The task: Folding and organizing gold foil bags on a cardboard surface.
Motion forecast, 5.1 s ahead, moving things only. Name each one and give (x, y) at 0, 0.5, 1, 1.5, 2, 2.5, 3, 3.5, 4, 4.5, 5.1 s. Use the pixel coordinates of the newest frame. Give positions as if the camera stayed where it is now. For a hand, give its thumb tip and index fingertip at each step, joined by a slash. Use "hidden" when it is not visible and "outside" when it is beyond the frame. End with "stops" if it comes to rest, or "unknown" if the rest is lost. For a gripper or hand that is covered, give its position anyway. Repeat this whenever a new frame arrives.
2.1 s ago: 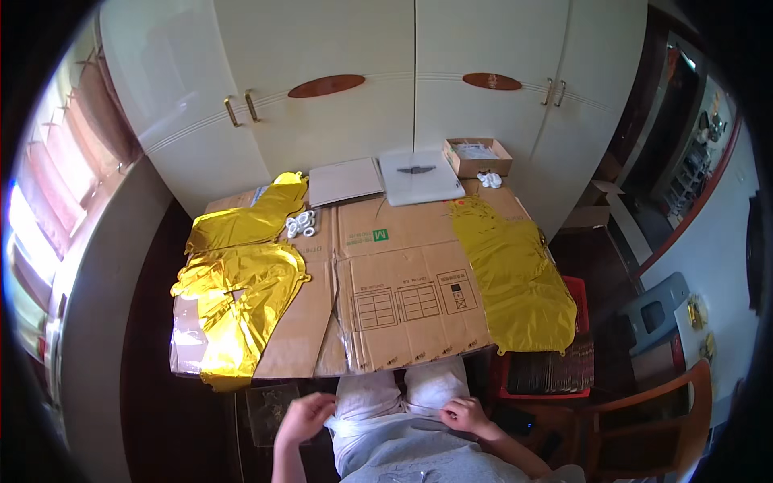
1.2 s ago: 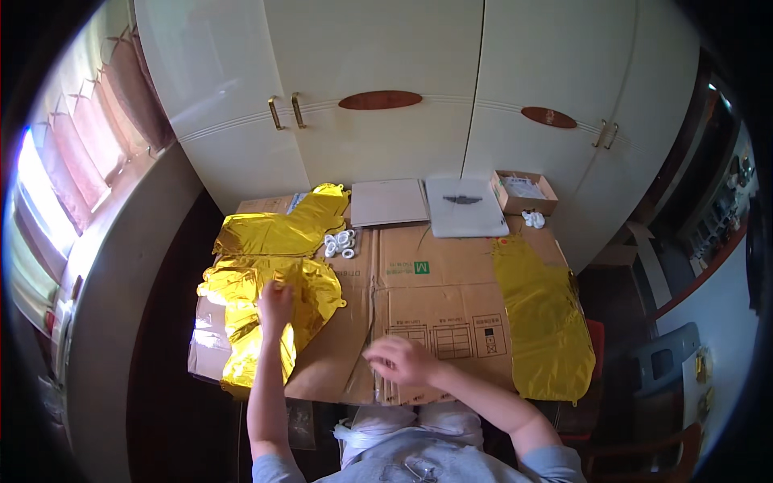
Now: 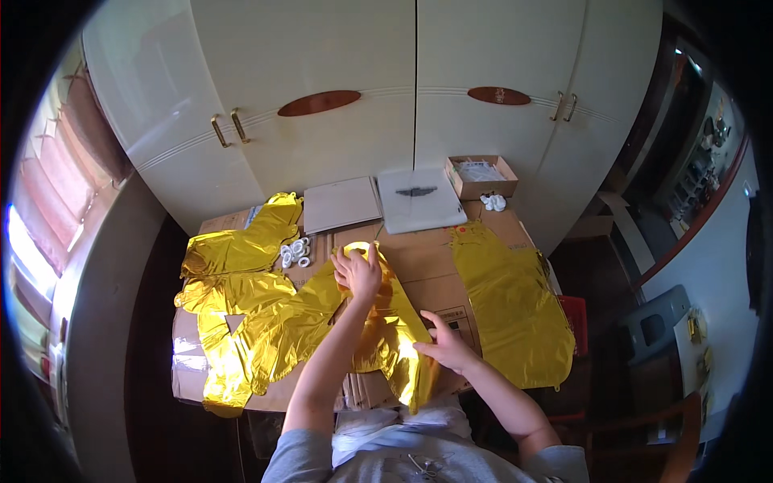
gold foil number 4 balloon: (368, 308) (392, 313) (386, 307) stops
gold foil bottle-shaped balloon: (513, 308) (513, 308) (513, 308) (520, 307) (511, 305) (516, 306) (581, 254) (635, 291) (617, 294) (402, 308) (396, 316)
left hand: (373, 248)/(358, 249) (370, 326)/(364, 293) (428, 338)/(427, 300) (502, 328)/(491, 339) (494, 328)/(479, 339) (504, 313)/(503, 307) (501, 322)/(512, 289) (504, 325)/(519, 318) (507, 346)/(530, 333) (354, 281)/(378, 270) (352, 332)/(354, 288)
right hand: (411, 342)/(421, 315) (463, 333)/(475, 310) (496, 340)/(496, 325) (507, 331)/(502, 320) (519, 319)/(517, 320) (543, 289)/(535, 293) (612, 250)/(600, 243) (660, 276)/(650, 267) (638, 266)/(625, 259) (404, 359)/(398, 347) (372, 361)/(373, 339)

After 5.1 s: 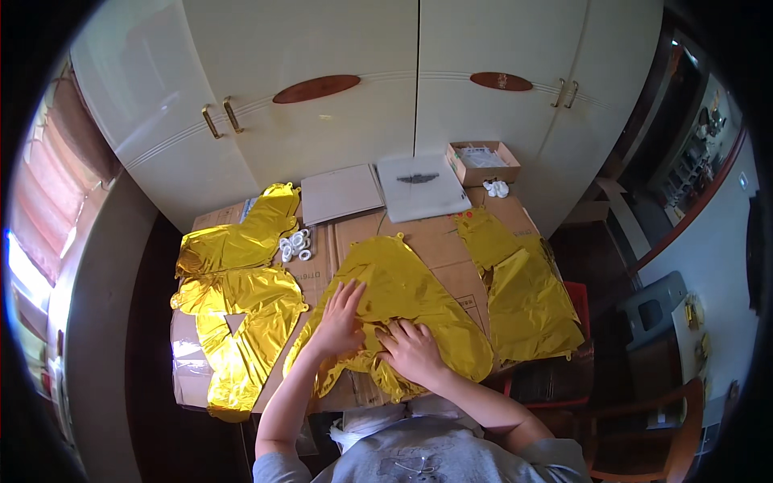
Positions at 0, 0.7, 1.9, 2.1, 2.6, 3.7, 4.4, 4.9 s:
left hand: (358, 326)/(359, 281) (362, 270)/(350, 248) (390, 324)/(385, 291) (384, 314)/(378, 282) (386, 326)/(382, 293) (400, 328)/(395, 293) (379, 303)/(370, 272) (249, 256)/(248, 247)
right hand: (381, 355)/(381, 332) (421, 356)/(430, 321) (460, 337)/(459, 307) (438, 330)/(437, 295) (441, 328)/(442, 292) unknown

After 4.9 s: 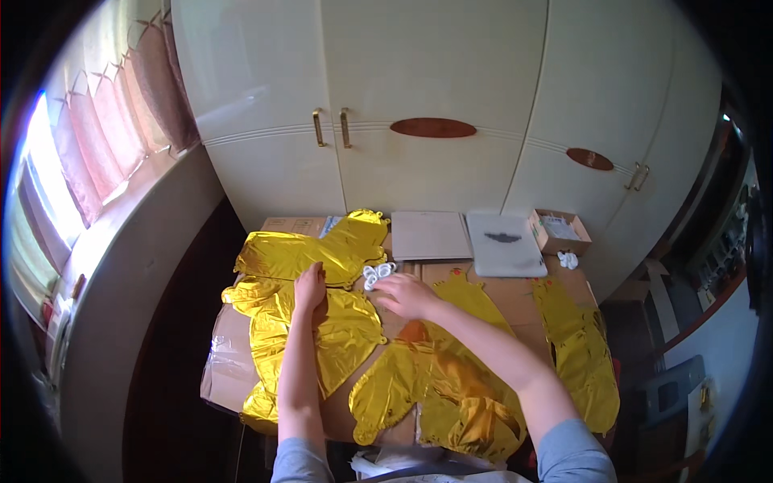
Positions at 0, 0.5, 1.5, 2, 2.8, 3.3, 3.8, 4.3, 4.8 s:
right hand: (380, 300)/(374, 285) (350, 284)/(352, 283) (348, 283)/(350, 284) (342, 271)/(344, 271) (341, 271)/(343, 269) (340, 266)/(343, 261) (335, 285)/(338, 278) (342, 275)/(344, 273) (344, 274)/(345, 268)

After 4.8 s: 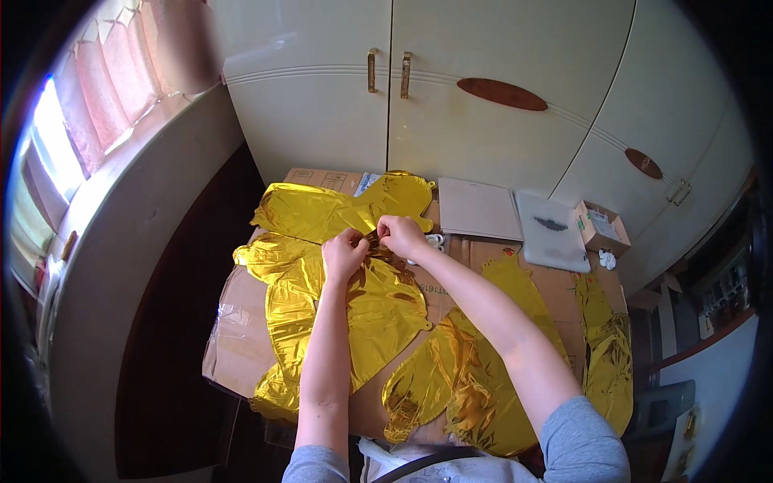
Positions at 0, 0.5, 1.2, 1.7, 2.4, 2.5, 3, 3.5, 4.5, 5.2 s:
gold foil number 1 balloon: (344, 209) (346, 207) (346, 210) (345, 210) (347, 208) (345, 208) (346, 209) (347, 208) (286, 189) (132, 268)
left hand: (364, 240)/(360, 237) (365, 237)/(361, 236) (365, 236)/(362, 238) (364, 234)/(360, 235) (371, 237)/(363, 236) (367, 236)/(362, 236) (365, 234)/(362, 237) (364, 232)/(360, 235) (230, 228)/(230, 218) (134, 316)/(120, 302)
right hand: (381, 240)/(382, 234) (380, 236)/(376, 233) (381, 234)/(381, 231) (375, 232)/(384, 230) (376, 230)/(378, 225) (374, 229)/(377, 227) (383, 233)/(382, 224) (380, 254)/(383, 237) (366, 234)/(391, 201) (366, 221)/(390, 193)

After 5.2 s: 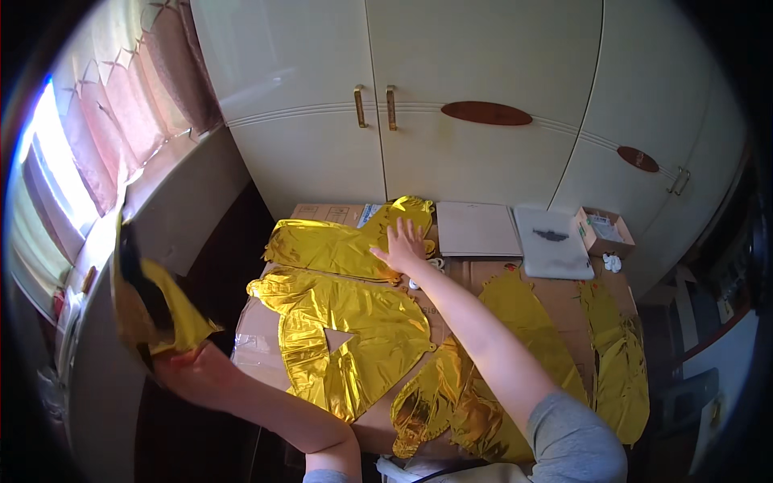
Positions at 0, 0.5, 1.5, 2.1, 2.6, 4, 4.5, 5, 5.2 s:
gold foil number 1 balloon: (155, 302) (453, 239) (520, 298) (513, 356) (503, 375) (503, 383) (515, 371) (506, 367) (506, 367)
left hand: (158, 343)/(145, 331) (360, 266)/(375, 250) (513, 228)/(524, 214) (467, 415)/(483, 413) (465, 414)/(478, 408) (489, 428)/(503, 396) (492, 415)/(505, 386) unknown
right hand: (370, 251)/(391, 222) (493, 277)/(546, 206) (520, 436)/(526, 398) (561, 408)/(551, 390) (551, 402)/(544, 389) (540, 459)/(532, 453) (563, 438)/(567, 431) (573, 395)/(578, 375) (535, 377)/(535, 355)

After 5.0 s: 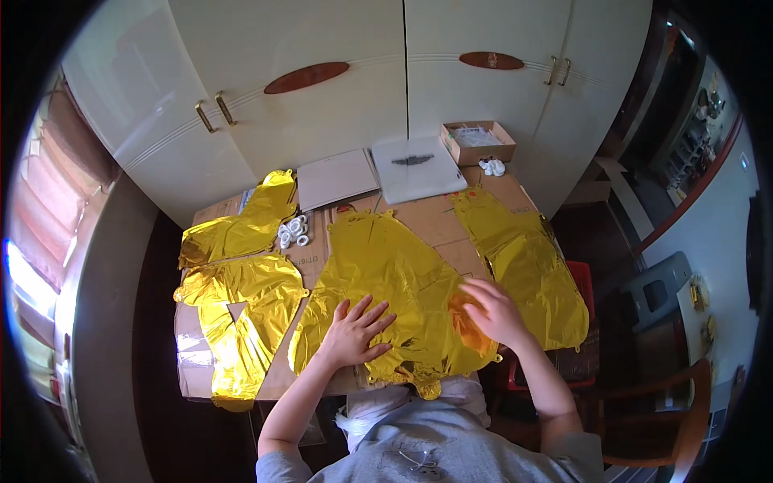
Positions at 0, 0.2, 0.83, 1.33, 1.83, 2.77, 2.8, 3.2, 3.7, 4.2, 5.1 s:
gold foil number 4 balloon: (316, 316) (316, 316) (316, 316) (316, 316) (316, 316) (316, 316) (316, 316) (316, 316) (316, 316) (316, 336) (323, 336)
right hand: (467, 307)/(466, 286) (420, 298)/(414, 277) (424, 297)/(420, 284) (424, 296)/(420, 288) (424, 296)/(421, 284) (419, 309)/(417, 280) stops

